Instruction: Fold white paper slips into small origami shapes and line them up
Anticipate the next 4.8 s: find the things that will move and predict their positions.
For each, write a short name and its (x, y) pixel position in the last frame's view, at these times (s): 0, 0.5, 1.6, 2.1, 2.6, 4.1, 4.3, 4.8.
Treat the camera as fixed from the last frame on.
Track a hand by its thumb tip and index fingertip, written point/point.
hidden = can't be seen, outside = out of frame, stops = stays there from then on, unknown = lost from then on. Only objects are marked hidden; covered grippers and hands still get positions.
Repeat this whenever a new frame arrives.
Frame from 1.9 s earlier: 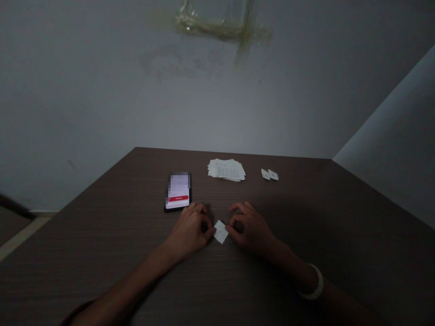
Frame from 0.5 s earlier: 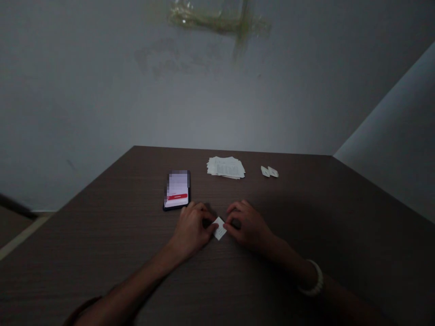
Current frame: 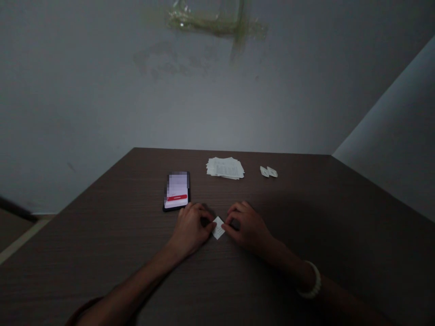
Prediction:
small folded white paper slip: (218, 227) (218, 227) (221, 219) stops
left hand: (214, 223)/(215, 224) (216, 226)/(216, 222) (218, 218)/(221, 216) (220, 220)/(220, 222) (219, 220)/(221, 224) (220, 221)/(220, 226) (220, 222)/(220, 226) (217, 223)/(218, 216)
right hand: (224, 226)/(228, 226) (223, 226)/(226, 227) (227, 218)/(223, 212) (226, 219)/(225, 220) (227, 219)/(225, 220) (227, 224)/(228, 225) stops

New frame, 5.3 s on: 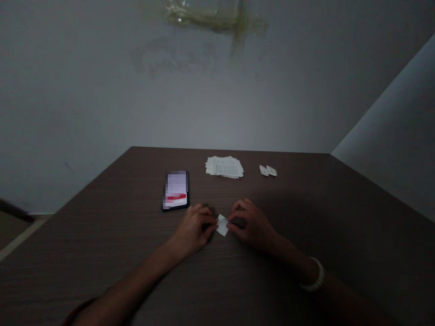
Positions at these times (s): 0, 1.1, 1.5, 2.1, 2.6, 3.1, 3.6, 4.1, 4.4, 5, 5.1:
left hand: (216, 227)/(219, 229) (217, 222)/(213, 225) (216, 222)/(213, 223) (216, 222)/(221, 219) (214, 222)/(221, 219) (212, 223)/(221, 218) (211, 222)/(220, 218) (211, 222)/(219, 221) (209, 222)/(220, 222) (207, 223)/(219, 218) (207, 223)/(220, 218)
right hand: (229, 226)/(229, 223) (225, 223)/(230, 223) (225, 223)/(230, 223) (227, 224)/(225, 223) (233, 227)/(219, 227) (236, 226)/(227, 227) (241, 227)/(236, 229) (238, 236)/(223, 230) stops

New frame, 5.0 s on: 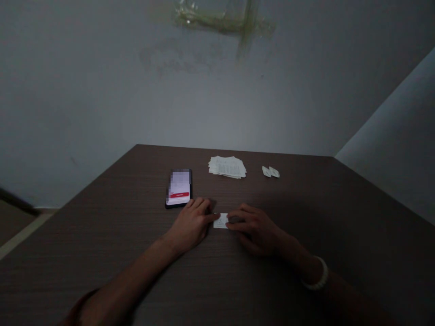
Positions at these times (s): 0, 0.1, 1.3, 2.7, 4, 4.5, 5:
left hand: (210, 221)/(222, 217) (210, 221)/(222, 217) (210, 223)/(215, 220) (215, 225)/(223, 222) (219, 221)/(218, 222) (213, 218)/(218, 220) (218, 223)/(221, 222)
right hand: (239, 235)/(226, 230) (240, 236)/(227, 230) (240, 234)/(230, 235) (239, 237)/(228, 231) (231, 218)/(232, 217) (231, 221)/(229, 222) (233, 226)/(229, 226)

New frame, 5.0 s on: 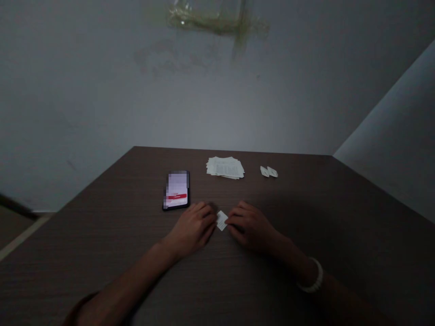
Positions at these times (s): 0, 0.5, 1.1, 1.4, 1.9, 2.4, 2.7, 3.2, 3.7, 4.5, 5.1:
left hand: (216, 224)/(218, 223) (217, 224)/(222, 224) (216, 222)/(218, 219) (214, 221)/(216, 223) (212, 220)/(214, 224) (211, 224)/(213, 225) (213, 228)/(223, 225) (215, 230)/(218, 232) (221, 231)/(220, 229) (223, 231)/(225, 229) (218, 229)/(219, 231)
right hand: (230, 227)/(227, 227) (228, 221)/(229, 219) (229, 222)/(230, 220) (231, 221)/(228, 218) (230, 220)/(228, 221) (234, 220)/(227, 225) (233, 222)/(227, 226) (232, 222)/(227, 224) (232, 221)/(232, 224) (237, 225)/(232, 227) (235, 228)/(228, 228)

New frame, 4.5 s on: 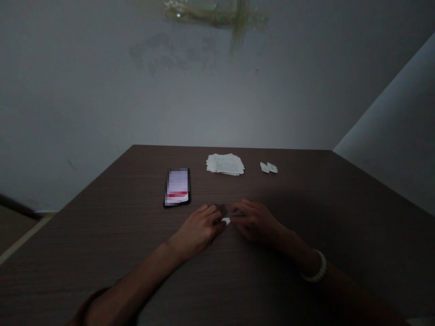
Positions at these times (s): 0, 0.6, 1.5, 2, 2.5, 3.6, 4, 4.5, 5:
left hand: (224, 228)/(227, 225) (219, 227)/(220, 228) (215, 221)/(216, 227) (211, 223)/(216, 226) (221, 225)/(219, 228) (220, 217)/(224, 217) (219, 215)/(224, 218) (220, 218)/(220, 222) (217, 221)/(223, 225)
right hand: (238, 222)/(233, 224) (236, 225)/(229, 225) (227, 226)/(223, 224) (226, 226)/(221, 221) (228, 224)/(228, 222) (228, 216)/(224, 214) (227, 216)/(225, 215) (228, 217)/(227, 217) (228, 221)/(227, 222)

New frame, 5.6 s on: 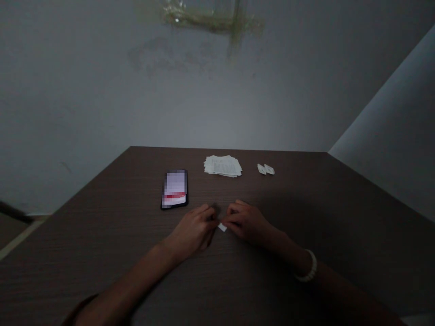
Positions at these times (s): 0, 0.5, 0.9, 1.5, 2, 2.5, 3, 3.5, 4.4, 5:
small folded white paper slip: (222, 226) (224, 225) (225, 224) (225, 224) (222, 221) (221, 219) (223, 219) (224, 219) (222, 219) (219, 218)
left hand: (213, 227)/(219, 230) (215, 233)/(218, 230) (218, 235)/(221, 230) (220, 238)/(224, 230) (221, 240)/(221, 233) (220, 237)/(221, 231) (222, 237)/(220, 231) (221, 237)/(222, 232) (220, 232)/(218, 232) (213, 221)/(220, 216)
right hand: (226, 224)/(223, 226) (233, 228)/(228, 226) (232, 226)/(232, 227) (231, 226)/(231, 227) (232, 226)/(229, 224) (233, 226)/(225, 222) (234, 225)/(232, 225) (232, 223)/(235, 228) (233, 222)/(234, 225) (228, 220)/(228, 221)

